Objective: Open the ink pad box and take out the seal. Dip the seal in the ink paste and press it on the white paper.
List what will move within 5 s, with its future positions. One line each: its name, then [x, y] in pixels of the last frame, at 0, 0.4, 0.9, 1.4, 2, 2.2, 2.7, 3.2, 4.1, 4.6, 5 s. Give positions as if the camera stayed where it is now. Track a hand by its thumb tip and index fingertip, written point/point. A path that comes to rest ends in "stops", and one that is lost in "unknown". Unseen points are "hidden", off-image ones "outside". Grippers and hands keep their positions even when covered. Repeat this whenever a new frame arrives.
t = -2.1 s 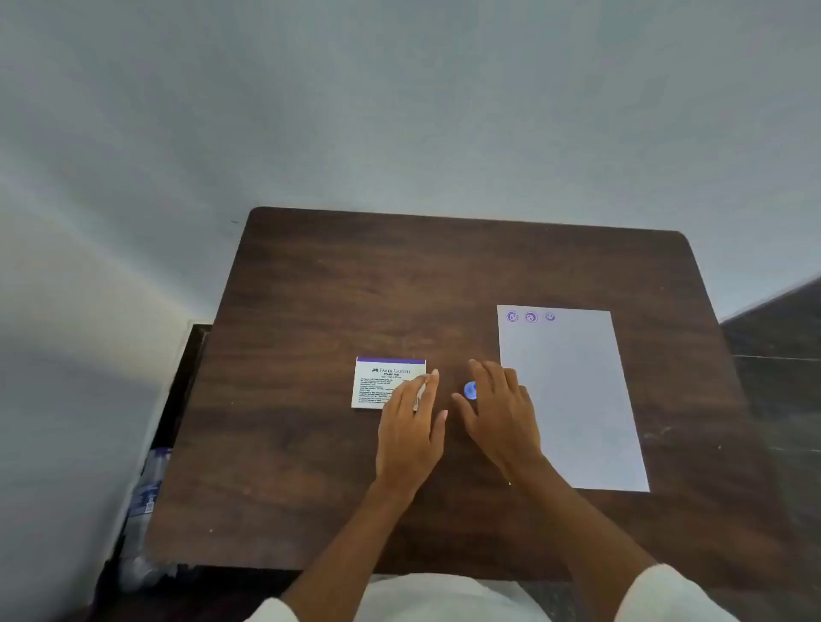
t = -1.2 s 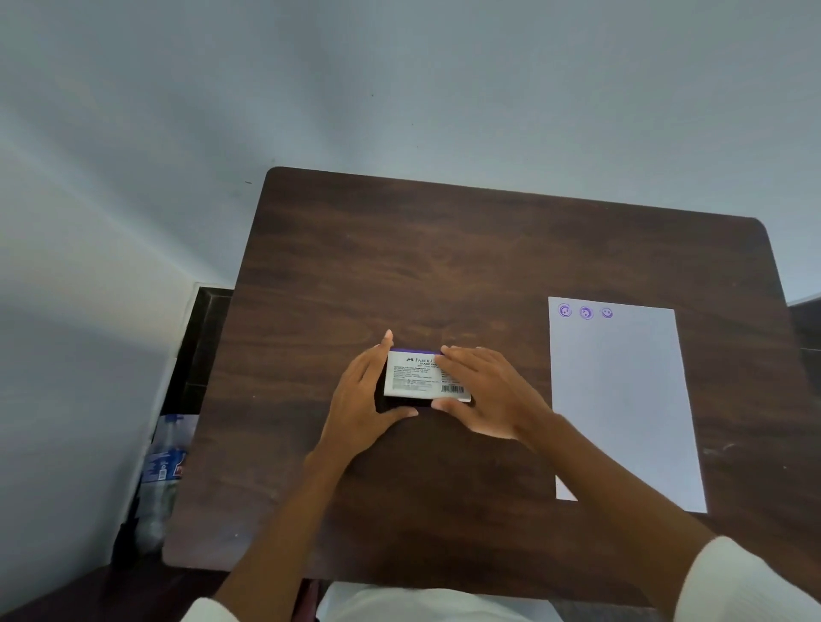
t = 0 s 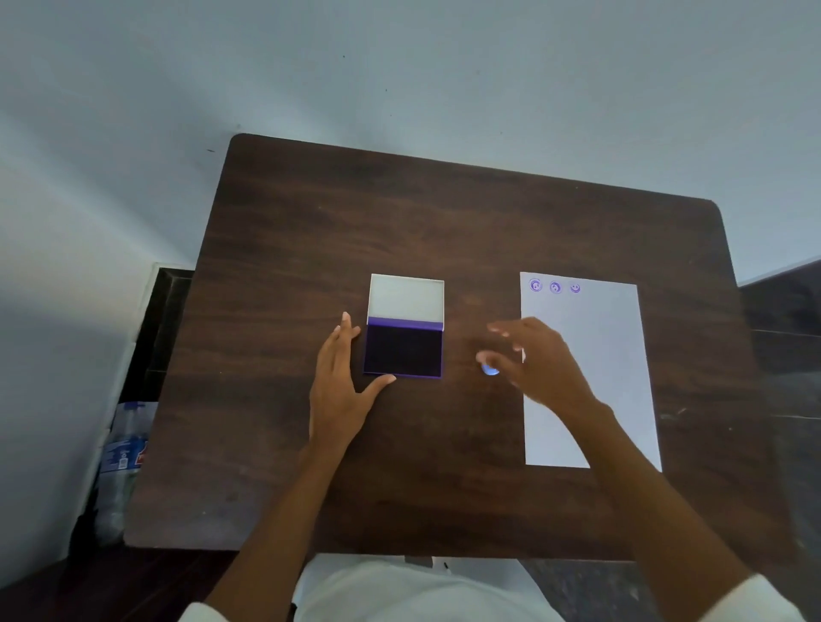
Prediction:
small blue seal stamp: [490, 368] [497, 359] [503, 370] [532, 347] [418, 342] [389, 337] [383, 343] [399, 339] [410, 346] [415, 350] [407, 344]
left hand: [394, 371]/[343, 312] [468, 393]/[451, 353] [494, 381]/[478, 363] [508, 366]/[491, 345] [394, 372]/[349, 335] [419, 374]/[352, 330] [413, 369]/[365, 337] [421, 367]/[365, 335] [422, 370]/[361, 332] [412, 370]/[360, 330] [412, 372]/[360, 329]
right hand: [483, 352]/[494, 331] [490, 358]/[495, 353] [498, 367]/[499, 362] [536, 342]/[530, 336] [415, 337]/[416, 333] [389, 345]/[385, 330] [388, 356]/[383, 339] [389, 344]/[405, 332] [414, 336]/[434, 343] [409, 354]/[424, 352] [407, 343]/[425, 345]

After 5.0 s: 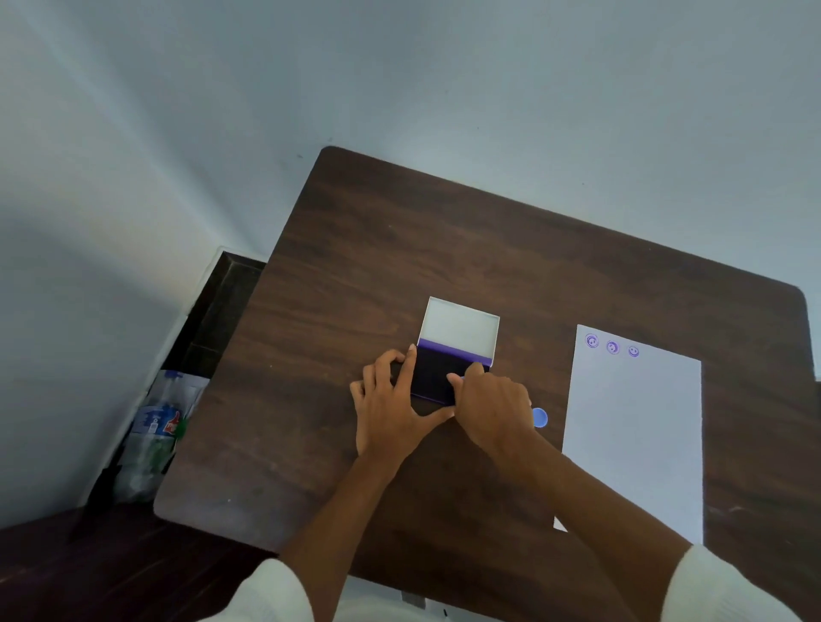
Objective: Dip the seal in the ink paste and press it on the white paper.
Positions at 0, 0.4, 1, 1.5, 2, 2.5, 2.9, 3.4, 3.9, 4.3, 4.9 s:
small blue seal stamp: [452, 375] [445, 368] [480, 376] [516, 385] [691, 397] [672, 360] [662, 356] [654, 357] [655, 357] [739, 341] [722, 386]
left hand: [453, 404]/[408, 351] [452, 402]/[409, 352] [447, 398]/[409, 353] [458, 407]/[407, 344] [591, 481]/[600, 457] [616, 462]/[611, 432] [607, 466]/[608, 433] [612, 465]/[609, 433] [609, 463]/[607, 431] [612, 462]/[610, 430] [594, 462]/[600, 434]
right hand: [452, 374]/[469, 379] [446, 378]/[447, 355] [435, 400]/[427, 370] [516, 385]/[517, 373] [696, 399]/[692, 389] [676, 363]/[672, 358] [670, 365]/[664, 357] [673, 371]/[664, 364] [662, 371]/[660, 361] [734, 339]/[730, 337] [723, 385]/[713, 378]

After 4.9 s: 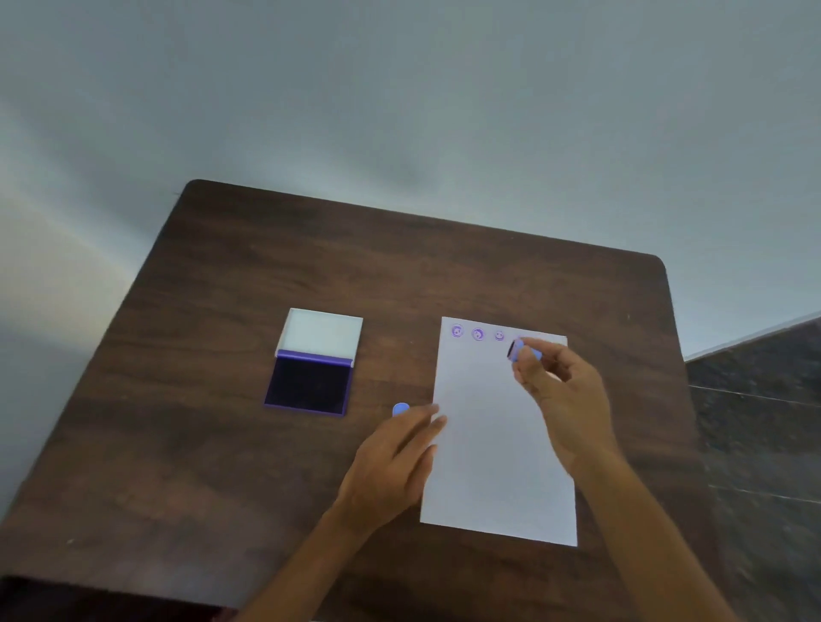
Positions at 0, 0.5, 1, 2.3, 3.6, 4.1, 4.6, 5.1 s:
small blue seal stamp: [523, 351] [323, 383] [309, 386] [537, 337] [520, 340] [594, 316] [501, 387] [313, 379]
left hand: [435, 447]/[439, 418] [280, 403]/[245, 366] [305, 410]/[270, 371] [476, 480]/[477, 450] [479, 489]/[481, 457] [477, 483]/[480, 449] [381, 423]/[372, 400] [319, 414]/[262, 366]
right hand: [519, 349]/[519, 345] [320, 396]/[322, 375] [308, 410]/[303, 384] [537, 339]/[532, 335] [538, 359]/[524, 340] [586, 314]/[587, 308] [494, 389]/[495, 377] [313, 391]/[313, 371]

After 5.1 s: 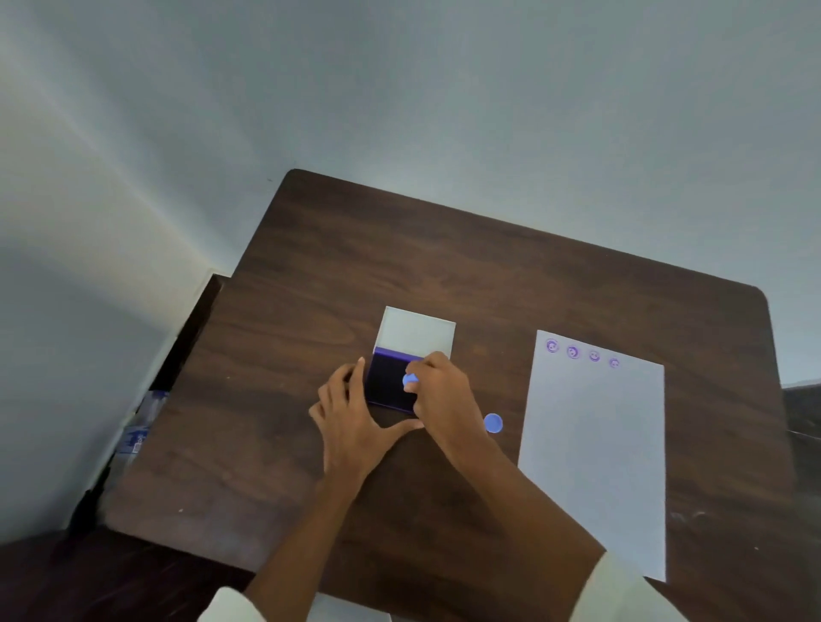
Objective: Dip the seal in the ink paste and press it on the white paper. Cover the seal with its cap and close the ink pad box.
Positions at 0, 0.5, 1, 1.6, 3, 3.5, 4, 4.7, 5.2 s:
small blue seal stamp: [410, 381] [403, 386] [496, 393] [650, 373] [615, 360] [717, 366] [544, 426] [500, 424] [498, 425]
left hand: [416, 416]/[360, 362] [413, 410]/[369, 367] [433, 431]/[383, 374] [568, 479]/[566, 444] [572, 479]/[571, 446] [571, 476]/[578, 443] [507, 442]/[476, 397] [507, 426]/[477, 392] [509, 428]/[480, 395]
right hand: [411, 392]/[410, 373] [409, 417]/[404, 381] [493, 390]/[494, 386] [646, 371]/[646, 369] [632, 380]/[619, 364] [708, 363]/[706, 357] [541, 426]/[541, 416] [498, 424]/[505, 426] [493, 427]/[498, 423]

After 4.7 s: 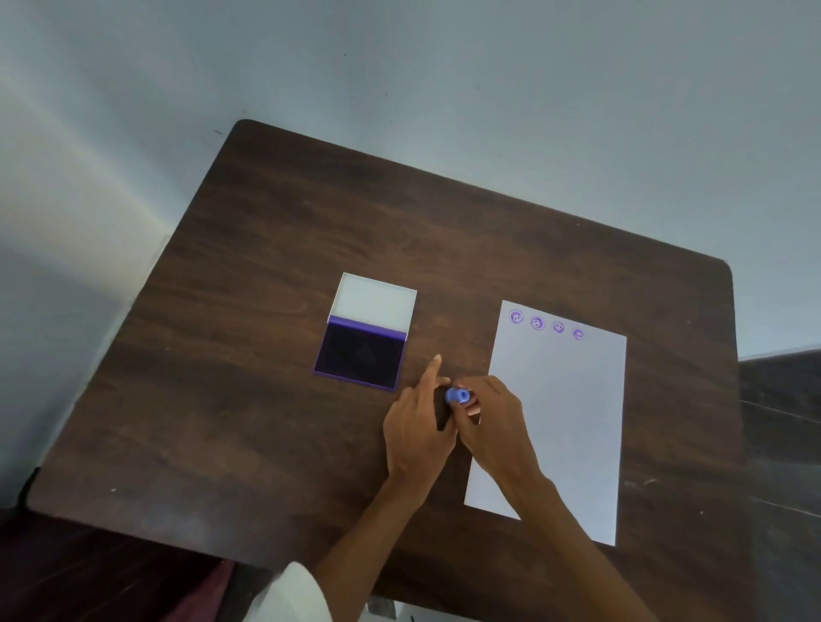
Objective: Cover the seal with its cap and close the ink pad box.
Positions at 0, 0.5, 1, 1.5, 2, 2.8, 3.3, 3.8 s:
purple ink pad box with white lid: [367, 331] [367, 331] [367, 331] [367, 331] [371, 330] [362, 348] [364, 358] [361, 361]
left hand: [466, 398]/[436, 363] [468, 400]/[440, 366] [464, 403]/[442, 368] [326, 328]/[330, 312] [324, 298]/[326, 289] [314, 308]/[325, 312] [319, 367]/[319, 342] [316, 374]/[320, 350]
right hand: [457, 396]/[466, 398] [453, 400]/[459, 395] [455, 397]/[461, 391] [451, 361]/[461, 352] [413, 304]/[422, 301] [410, 334]/[415, 325] [395, 401]/[400, 377] [393, 401]/[396, 382]

